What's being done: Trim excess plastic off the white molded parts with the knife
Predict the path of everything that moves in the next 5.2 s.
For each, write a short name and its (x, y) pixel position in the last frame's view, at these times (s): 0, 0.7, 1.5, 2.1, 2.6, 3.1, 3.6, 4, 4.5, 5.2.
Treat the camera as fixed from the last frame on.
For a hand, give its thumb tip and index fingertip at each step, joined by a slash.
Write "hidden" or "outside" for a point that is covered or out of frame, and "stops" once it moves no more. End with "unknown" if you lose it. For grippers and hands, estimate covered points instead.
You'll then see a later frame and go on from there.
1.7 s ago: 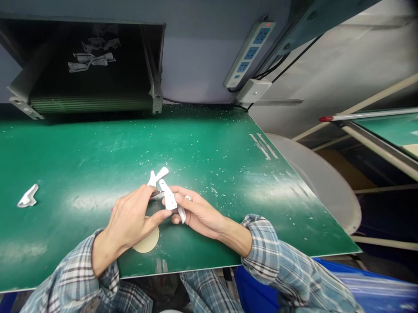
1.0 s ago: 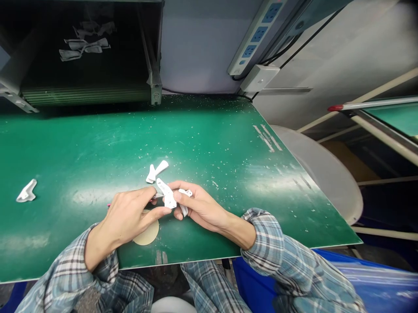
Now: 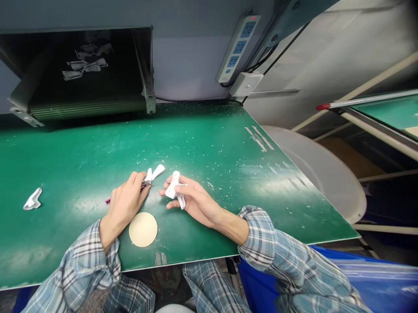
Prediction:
pink craft knife: (141, 186) (145, 199) (155, 209) (144, 200) (153, 197) (154, 198) (155, 193) (155, 199) (155, 193) (139, 199)
small bunch of white molded parts: (174, 187) (184, 197) (186, 200) (180, 200) (182, 194) (182, 195) (182, 201) (181, 201) (180, 202) (174, 213)
white molded plastic part: (149, 176) (166, 198) (166, 203) (160, 201) (165, 198) (164, 200) (167, 189) (167, 190) (165, 191) (155, 201)
left hand: (147, 185)/(145, 177) (158, 200)/(159, 195) (166, 209)/(154, 218) (155, 196)/(156, 198) (161, 200)/(145, 202) (161, 200)/(145, 204) (154, 197)/(159, 194) (158, 202)/(162, 196) (154, 196)/(154, 190) (152, 193)/(153, 190)
right hand: (173, 186)/(169, 182) (169, 197)/(165, 192) (169, 201)/(170, 196) (160, 205)/(157, 192) (161, 198)/(166, 196) (160, 200)/(166, 196) (171, 182)/(159, 182) (171, 182)/(160, 183) (169, 182)/(162, 189) (164, 196)/(158, 198)

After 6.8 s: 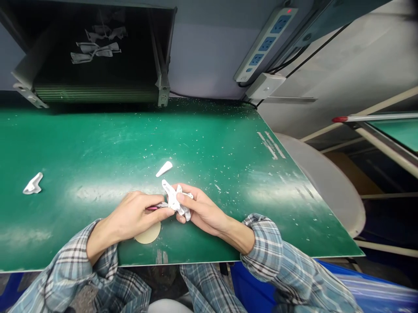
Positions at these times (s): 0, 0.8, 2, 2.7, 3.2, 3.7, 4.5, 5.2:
pink craft knife: (153, 208) (155, 176) (163, 199) (163, 203) (165, 203) (158, 191) (160, 193) (165, 189)
small bunch of white molded parts: (185, 210) (197, 199) (191, 198) (192, 199) (191, 199) (195, 209) (194, 207) (199, 204)
white molded plastic part: (165, 168) (165, 168) (178, 196) (179, 199) (179, 199) (178, 193) (177, 195) (182, 186)
left hand: (172, 209)/(157, 218) (159, 177)/(157, 173) (173, 203)/(157, 207) (174, 203)/(159, 211) (173, 205)/(161, 214) (167, 194)/(163, 191) (168, 194)/(151, 199) (160, 189)/(165, 190)
right hand: (176, 195)/(167, 194) (192, 175)/(190, 180) (179, 195)/(172, 188) (180, 196)/(177, 190) (180, 197)/(176, 192) (175, 192)/(170, 190) (174, 194)/(177, 194) (184, 180)/(177, 186)

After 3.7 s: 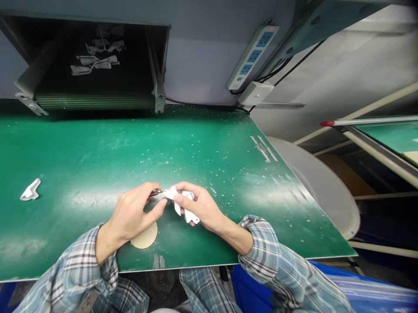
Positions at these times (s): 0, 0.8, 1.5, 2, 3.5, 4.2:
pink craft knife: (155, 195) (157, 196) (162, 192) (161, 199) (142, 196) (158, 194)
small bunch of white molded parts: (190, 211) (190, 210) (193, 207) (192, 207) (185, 223) (186, 216)
white molded plastic part: (174, 197) (173, 198) (178, 189) (178, 190) (164, 206) (170, 196)
left hand: (163, 197)/(160, 194) (164, 197)/(148, 202) (156, 193)/(161, 193) (163, 200)/(167, 199) (154, 193)/(157, 188) (171, 209)/(156, 198)
right hand: (171, 195)/(167, 194) (169, 197)/(173, 197) (179, 183)/(173, 189) (180, 182)/(172, 191) (169, 201)/(158, 203) (173, 191)/(162, 195)

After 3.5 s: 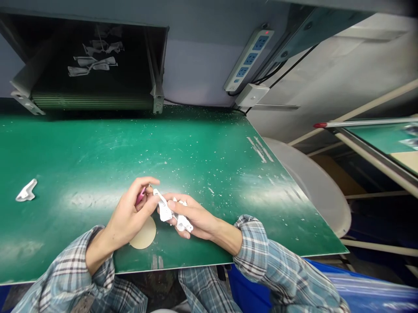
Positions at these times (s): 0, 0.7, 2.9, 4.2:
pink craft knife: (140, 197) (157, 194) (147, 202) hidden
small bunch of white molded parts: (184, 223) (184, 216) (191, 209) outside
white molded plastic part: (163, 206) (169, 196) (170, 191) hidden
left hand: (153, 194)/(156, 188) (169, 210)/(155, 199) (161, 198)/(156, 198) unknown
right hand: (167, 201)/(156, 203) (172, 192)/(161, 196) (179, 189)/(168, 181) outside

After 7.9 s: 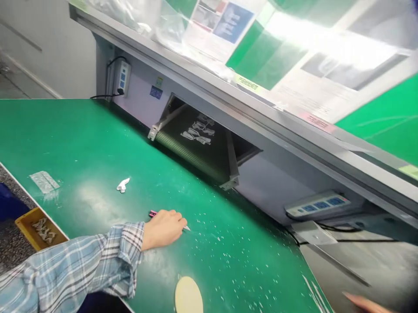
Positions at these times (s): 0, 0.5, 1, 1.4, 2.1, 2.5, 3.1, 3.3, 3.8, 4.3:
pink craft knife: (154, 215) (158, 216) (157, 211) (154, 210) (174, 219) (169, 210) stops
white sprue with two long parts: (197, 137) (195, 137) (201, 142) (221, 221) (254, 264) (255, 273) (237, 269) (234, 270) (235, 275) (235, 277)
white sprue with two small parts: hidden hidden (204, 134) (220, 207) (240, 240) (249, 259) stops
left hand: (180, 230)/(179, 227) (183, 230)/(180, 228) (182, 229)/(180, 226) (178, 224)/(178, 224) (181, 227)/(177, 217) (212, 237)/(209, 220) (232, 237)/(224, 239) (230, 237)/(224, 241) (231, 240)/(229, 246) (230, 240)/(229, 240)

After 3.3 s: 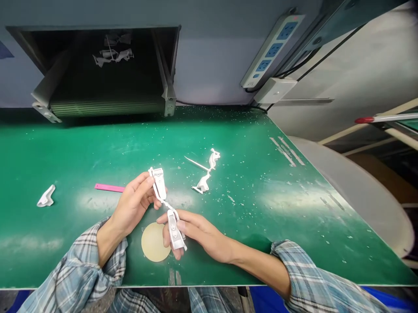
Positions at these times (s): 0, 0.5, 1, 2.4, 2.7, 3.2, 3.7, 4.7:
white sprue with two long parts: (167, 205) (168, 209) (168, 212) (185, 206) (185, 207) (173, 201) (166, 204) (165, 201)
left hand: (156, 176)/(161, 181) (157, 179)/(163, 183) (157, 179)/(165, 176) (154, 190)/(163, 181) (156, 191)/(163, 181) (156, 182)/(155, 164) (169, 189)/(161, 170) (163, 188)/(157, 167)
right hand: (176, 220)/(157, 224) (176, 226)/(156, 228) (177, 230)/(155, 228) (213, 209)/(183, 236) (214, 208)/(184, 236) (193, 213)/(170, 223) (174, 217)/(155, 225) (175, 216)/(158, 217)

